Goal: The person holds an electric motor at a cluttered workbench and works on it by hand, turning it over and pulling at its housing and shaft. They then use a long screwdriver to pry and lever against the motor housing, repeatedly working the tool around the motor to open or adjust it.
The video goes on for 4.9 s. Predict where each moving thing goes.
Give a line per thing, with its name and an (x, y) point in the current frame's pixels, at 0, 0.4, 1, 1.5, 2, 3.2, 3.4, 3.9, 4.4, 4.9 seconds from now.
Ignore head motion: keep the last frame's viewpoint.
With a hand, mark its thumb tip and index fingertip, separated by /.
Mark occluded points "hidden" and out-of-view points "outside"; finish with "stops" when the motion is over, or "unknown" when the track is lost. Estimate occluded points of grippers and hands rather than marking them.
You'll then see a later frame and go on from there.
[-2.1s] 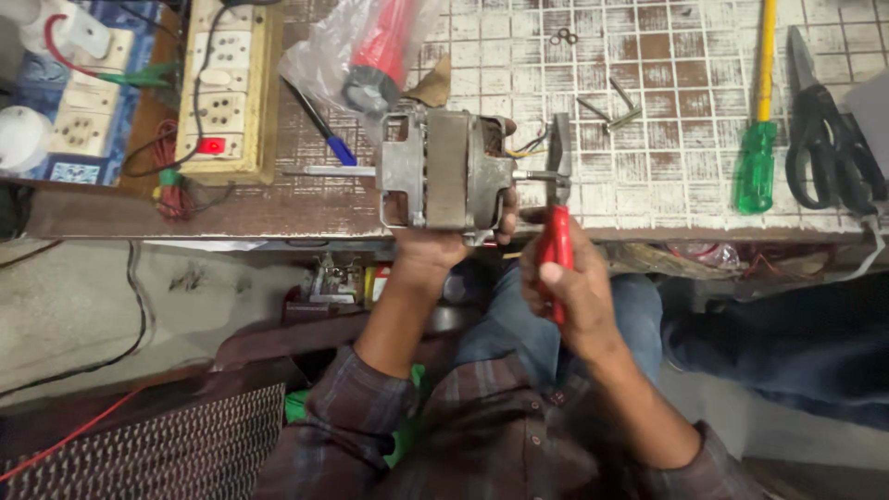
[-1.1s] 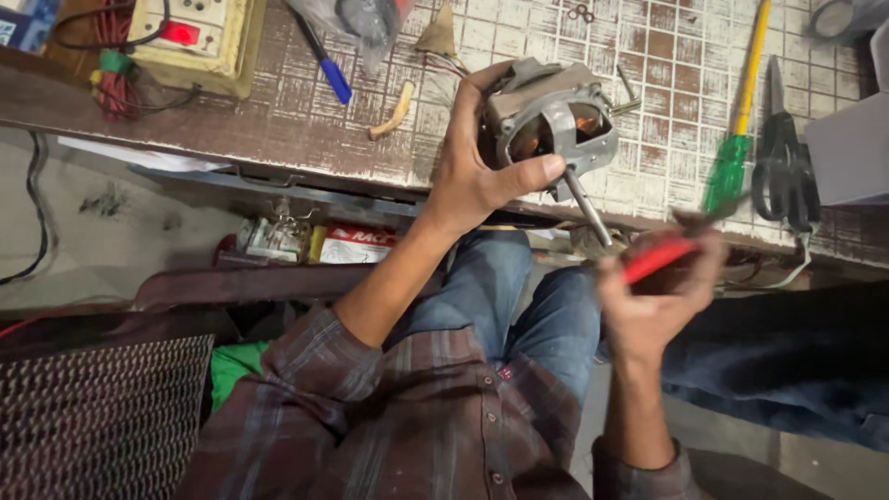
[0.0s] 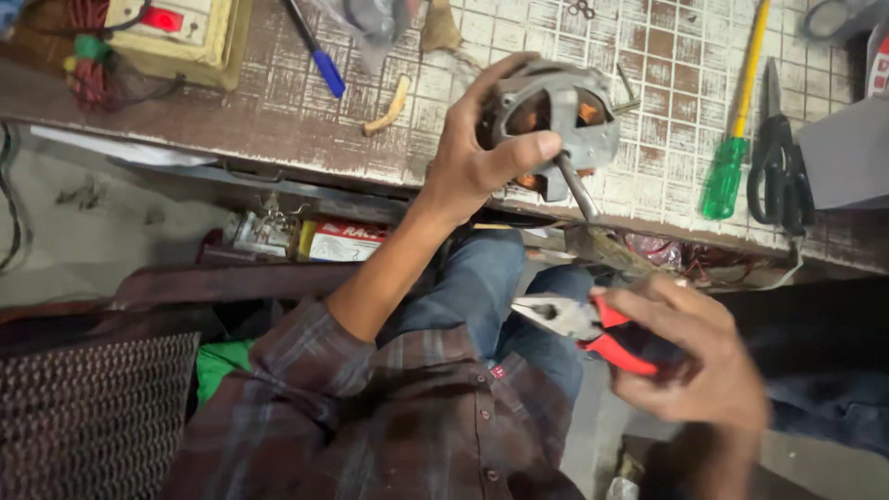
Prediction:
metal electric motor: (553, 122) (569, 138) (568, 159) (538, 127) (543, 135) (535, 135) (537, 132) (532, 128) (541, 132) (538, 136)
red-handled pliers: (594, 326) (657, 292) (738, 322) (677, 136) (688, 149) stops
left hand: (546, 153)/(533, 62) (560, 173)/(557, 77) (559, 209)/(565, 98) (561, 178)/(506, 74) (568, 183)/(512, 84) (563, 186)/(516, 78) (562, 186)/(520, 76) (554, 187)/(511, 75) (566, 182)/(519, 74) (562, 183)/(524, 73)
right hand: (628, 367)/(614, 295) (708, 360)/(679, 266) (722, 355)/(718, 264) (646, 171)/(704, 145) (593, 238)/(600, 211) (593, 231)/(607, 233) (588, 227)/(602, 224) (580, 232)/(589, 229) (600, 233)/(605, 232) (578, 242)/(592, 226)

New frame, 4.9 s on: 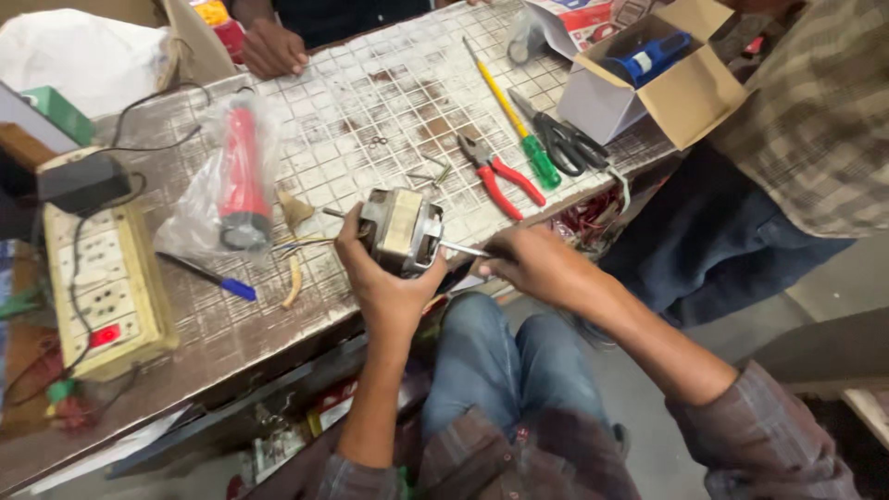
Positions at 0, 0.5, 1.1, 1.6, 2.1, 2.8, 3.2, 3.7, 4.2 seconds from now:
metal electric motor: (400, 229) (401, 235) (405, 233) (403, 233) (404, 235) (405, 233) (406, 230) (396, 223) (385, 219)
long metal bolt: (435, 161) (435, 161) (435, 161) (435, 161) (435, 161) (435, 161) (435, 161) (435, 161) (443, 180)
left hand: (436, 245)/(357, 204) (440, 250)/(356, 209) (440, 250)/(358, 211) (441, 253)/(356, 210) (439, 253)/(357, 212) (440, 251)/(356, 209) (439, 251)/(359, 210) (425, 255)/(354, 193) (418, 249)/(341, 193)
right hand: (483, 272)/(485, 255) (487, 275)/(489, 259) (489, 266)/(481, 269) (491, 268)/(485, 278) (491, 266)/(487, 277) (491, 268)/(490, 266) (490, 267)/(493, 261) (457, 162)/(459, 151) (443, 177)/(450, 172)

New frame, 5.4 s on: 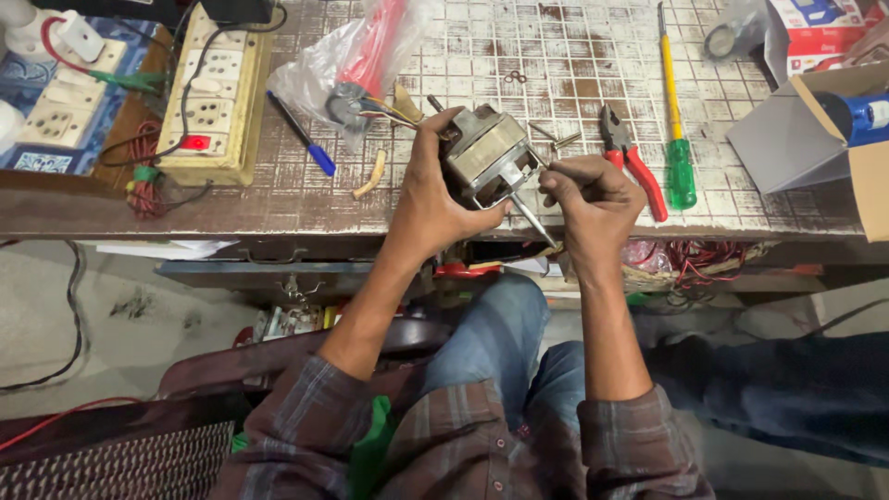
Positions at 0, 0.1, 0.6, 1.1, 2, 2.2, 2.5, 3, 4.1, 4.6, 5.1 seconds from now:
metal electric motor: (488, 154) (488, 154) (488, 155) (483, 159) (487, 158) (490, 157) (495, 157) (493, 158) (492, 157) (492, 159) (467, 135)
left hand: (506, 205)/(456, 110) (505, 204)/(456, 109) (509, 203)/(457, 109) (505, 208)/(454, 115) (507, 209)/(455, 114) (511, 207)/(457, 114) (513, 206)/(458, 111) (511, 210)/(458, 113) (512, 208)/(458, 113) (511, 208)/(458, 114) (513, 193)/(423, 101)
right hand: (549, 174)/(557, 168) (547, 175)/(554, 167) (546, 163)/(550, 164) (531, 152)/(534, 160) (540, 155)/(549, 159) (540, 149)/(549, 158) (542, 154)/(556, 156) (541, 149)/(550, 160) (543, 146)/(548, 154) (541, 148)/(549, 152) (575, 147)/(585, 135)

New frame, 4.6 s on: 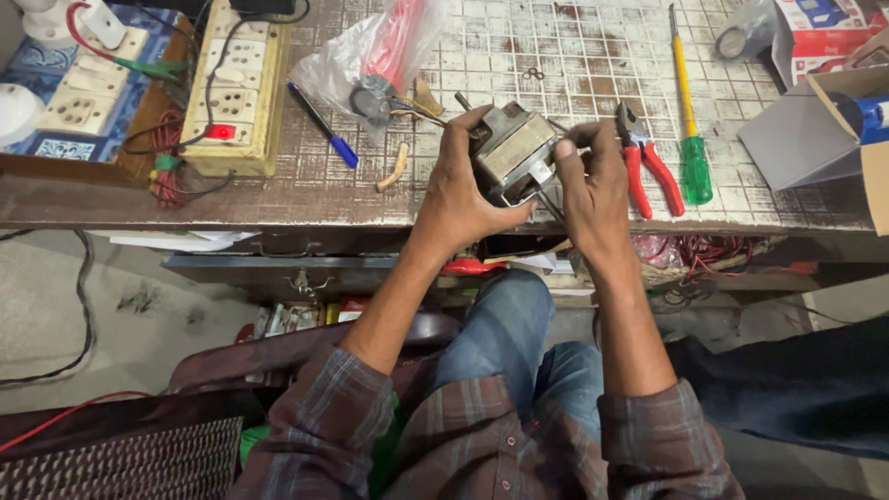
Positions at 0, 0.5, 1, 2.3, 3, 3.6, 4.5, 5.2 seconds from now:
metal electric motor: (515, 153) (491, 129) (499, 130) (505, 135) stops
long metal bolt: (584, 138) (584, 138) (579, 137) (518, 180) (513, 172) (515, 173) (515, 175) hidden
left hand: (532, 202)/(484, 107) (534, 187)/(450, 95) (528, 185)/(459, 87) (524, 188)/(464, 93) (522, 182)/(467, 94) (525, 180)/(467, 93) (532, 182)/(468, 95) (532, 189)/(470, 94)
right hand: (565, 142)/(571, 147) (592, 144)/(601, 132) (577, 143)/(584, 133) (539, 189)/(546, 180) (517, 180)/(527, 167) (517, 179)/(533, 170) (518, 175)/(543, 165) (609, 145)/(602, 144)

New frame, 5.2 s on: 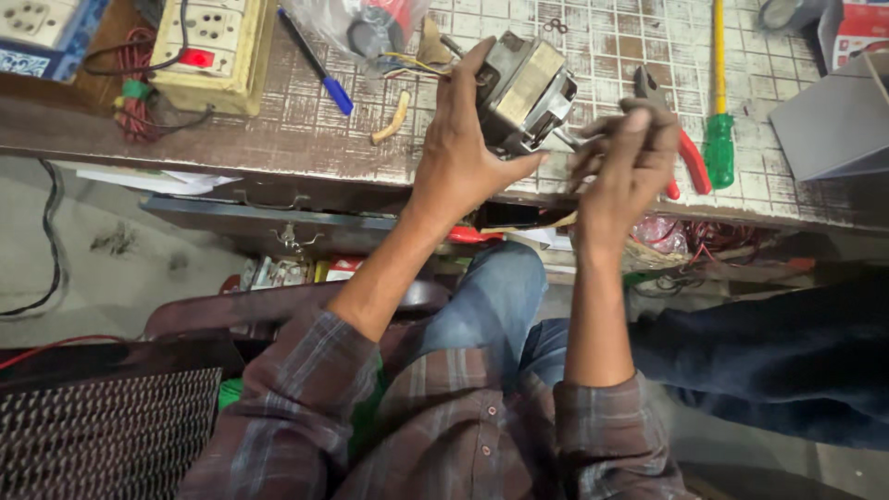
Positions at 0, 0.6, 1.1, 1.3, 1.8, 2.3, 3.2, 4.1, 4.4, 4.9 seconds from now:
metal electric motor: (525, 90) (486, 72) (504, 85) (504, 85) (506, 85) (507, 80) (510, 82) (505, 83) (507, 82) (511, 62)
long metal bolt: hidden (575, 118) (557, 119) (559, 116) (557, 115) (545, 123) (546, 123) (550, 123) hidden hidden
long metal bolt: hidden (607, 96) (607, 96) hidden hidden hidden hidden hidden hidden (578, 107)
left hand: (541, 156)/(485, 40) (515, 108)/(458, 32) (511, 107)/(480, 39) (512, 108)/(476, 42) (513, 114)/(477, 47) (513, 113)/(487, 58) (521, 110)/(492, 50) (521, 116)/(491, 55) (523, 110)/(493, 55) (537, 82)/(496, 40)
right hand: (633, 113)/(624, 112) (576, 100)/(587, 100) (585, 125)/(582, 132) (585, 123)/(580, 130) (575, 122)/(574, 127) (557, 118)/(562, 100) (555, 122)/(561, 101) (560, 122)/(571, 96) (604, 95)/(594, 107) (575, 106)/(583, 113)

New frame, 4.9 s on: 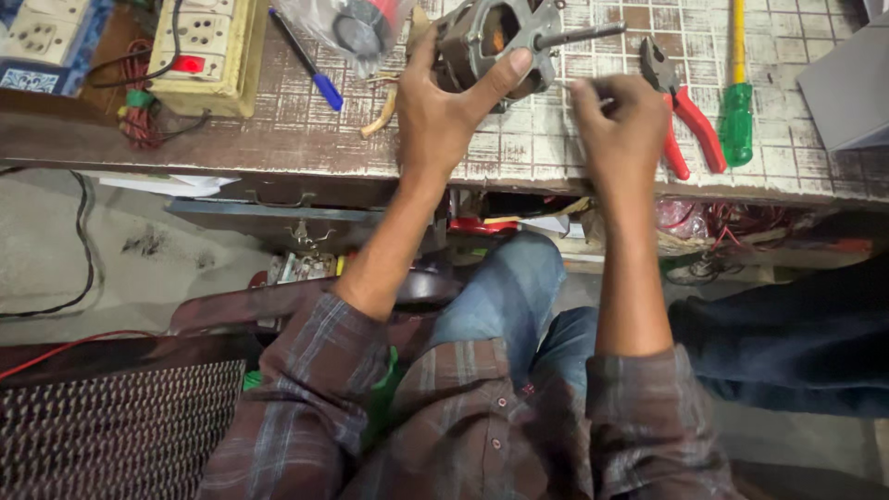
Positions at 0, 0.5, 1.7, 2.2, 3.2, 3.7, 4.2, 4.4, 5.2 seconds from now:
metal electric motor: (497, 44) (501, 48) (498, 64) (503, 56) (509, 60) (509, 59) (511, 62) (509, 67) (514, 72)
long metal bolt: (567, 86) (538, 109) (527, 114) (526, 113) (532, 121) hidden hidden hidden hidden
left hand: (522, 63)/(483, 23) (528, 73)/(480, 22) (531, 83)/(484, 38) (538, 85)/(469, 32) (544, 94)/(478, 40) (544, 93)/(460, 28) (543, 99)/(459, 29) (541, 101)/(475, 36) (545, 99)/(481, 39)
right hand: (575, 86)/(586, 93) (571, 107)/(563, 119) (549, 110)/(554, 113) (537, 110)/(546, 118) (526, 123)/(542, 126) (569, 107)/(575, 116) (576, 70)/(580, 61) (607, 63)/(601, 64) (634, 89)/(633, 91)

